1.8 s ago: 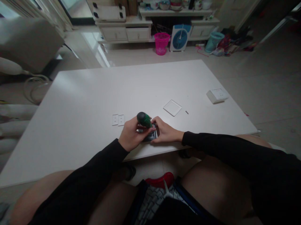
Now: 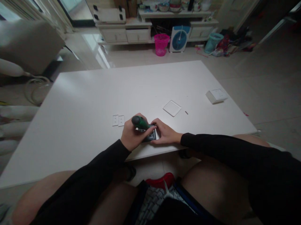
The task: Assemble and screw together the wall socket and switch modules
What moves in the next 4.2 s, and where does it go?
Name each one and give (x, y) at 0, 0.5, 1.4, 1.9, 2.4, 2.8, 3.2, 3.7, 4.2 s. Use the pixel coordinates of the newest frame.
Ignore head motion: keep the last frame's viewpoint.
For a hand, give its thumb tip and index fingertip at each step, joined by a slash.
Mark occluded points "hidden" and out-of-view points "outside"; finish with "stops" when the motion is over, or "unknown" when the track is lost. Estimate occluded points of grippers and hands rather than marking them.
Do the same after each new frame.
green-handled screwdriver: (142, 124) (145, 121) (144, 123) (138, 121) (127, 116) (127, 115) (130, 117) (133, 121) (138, 122)
left hand: (155, 126)/(147, 125) (151, 130)/(152, 125) (154, 130)/(148, 127) (152, 127)/(146, 124) (143, 122)/(137, 120) (144, 121)/(134, 117) (146, 125)/(138, 120) (149, 128)/(144, 123) (152, 130)/(144, 122)

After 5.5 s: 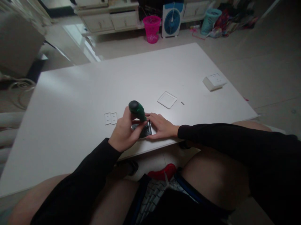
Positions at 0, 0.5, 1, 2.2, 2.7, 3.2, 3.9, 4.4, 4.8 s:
green-handled screwdriver: (139, 112) (142, 111) (139, 114) (140, 120) (137, 117) (135, 118) (133, 114) (142, 113) (144, 118)
left hand: (145, 123)/(144, 114) (147, 118)/(146, 114) (148, 120)/(145, 118) (149, 124)/(146, 120) (146, 121)/(142, 117) (143, 122)/(138, 110) (140, 121)/(138, 109) (142, 122)/(144, 109) (148, 124)/(148, 121)

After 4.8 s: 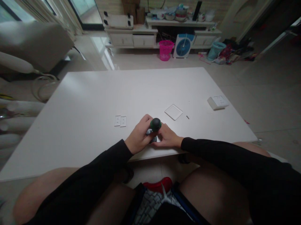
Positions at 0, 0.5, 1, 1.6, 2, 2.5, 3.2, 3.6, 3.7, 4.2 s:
green-handled screwdriver: (156, 126) (154, 121) (153, 120) (153, 120) (152, 123) (154, 122) (158, 126) (154, 125) (154, 124) (154, 122)
left hand: (158, 131)/(158, 129) (155, 129)/(162, 119) (155, 128)/(158, 121) (155, 128)/(157, 124) (158, 129)/(156, 127) (154, 129)/(160, 122) (158, 131)/(158, 130) (158, 131)/(156, 129) (158, 131)/(156, 127) (151, 130)/(159, 125)

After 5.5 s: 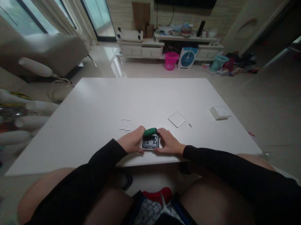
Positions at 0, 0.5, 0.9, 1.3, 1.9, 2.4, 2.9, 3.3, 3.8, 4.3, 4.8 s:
green-handled screwdriver: (148, 133) (150, 134) (150, 133) (150, 133) (150, 134) (148, 132) (141, 124) (127, 119) (125, 119) (130, 120) (128, 118)
black socket module in white box: (150, 141) (150, 142) (150, 142) (150, 141) (150, 142) (150, 141) (158, 138) stops
small dark screw: (190, 125) (190, 125) (190, 125) (190, 125) (190, 125) (190, 125) (183, 124) (178, 123) (172, 123) (167, 125) (158, 129)
left hand: (144, 150)/(146, 137) (144, 148)/(145, 138) (145, 148)/(145, 138) (144, 148)/(145, 137) (144, 149)/(145, 137) (143, 150)/(144, 136) (142, 132)/(138, 130) (137, 121)/(135, 123) (126, 112)/(132, 116) (131, 115)/(134, 115) (132, 115)/(133, 115)
right hand: (154, 149)/(154, 135) (154, 149)/(154, 136) (154, 149)/(154, 136) (154, 150)/(154, 135) (154, 149)/(154, 135) (156, 148)/(153, 135) (183, 122)/(183, 119) (191, 127)/(190, 125) (177, 132)/(177, 132) (170, 124)/(169, 125) (159, 133)/(158, 132)

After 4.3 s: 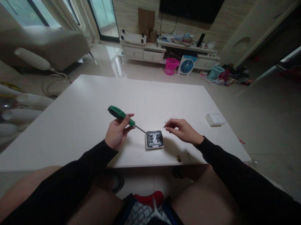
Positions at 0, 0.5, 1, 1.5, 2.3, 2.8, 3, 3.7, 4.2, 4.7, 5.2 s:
green-handled screwdriver: (127, 119) (126, 118) (127, 119) (127, 121) (126, 120) (125, 121) (124, 121) (127, 124) (130, 127) (134, 129) (136, 129)
small dark screw: (164, 128) (155, 130) (156, 132) (156, 134) (152, 137) hidden hidden hidden hidden hidden hidden
left hand: (130, 115)/(132, 115) (130, 115)/(131, 115) (131, 117)/(132, 116) (136, 122)/(133, 119) (134, 121)/(132, 119) (136, 124)/(134, 122) (135, 123)/(133, 121) (137, 127)/(136, 126) (140, 129)/(139, 127) (143, 132)/(142, 130) (144, 132)/(145, 124)
right hand: (167, 127)/(166, 128) (155, 135)/(154, 133) (155, 134)/(155, 133) (154, 136)/(155, 136) (154, 141)/(154, 137) (157, 149)/(155, 133) (154, 148)/(155, 132) (151, 147)/(153, 131) stops

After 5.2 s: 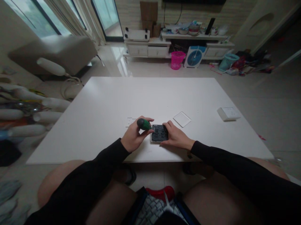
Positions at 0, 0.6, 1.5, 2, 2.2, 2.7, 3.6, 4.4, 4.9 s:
green-handled screwdriver: (146, 126) (144, 116) (148, 117) (151, 115) (150, 119) (149, 115) (153, 116) (152, 117) (148, 118)
left hand: (153, 129)/(154, 121) (150, 122)/(149, 116) (156, 122)/(156, 117) (156, 121)/(157, 117) (158, 123)/(157, 120) (153, 121)/(154, 118) (152, 120)/(157, 119) (151, 120)/(153, 113) (156, 123)/(152, 119)

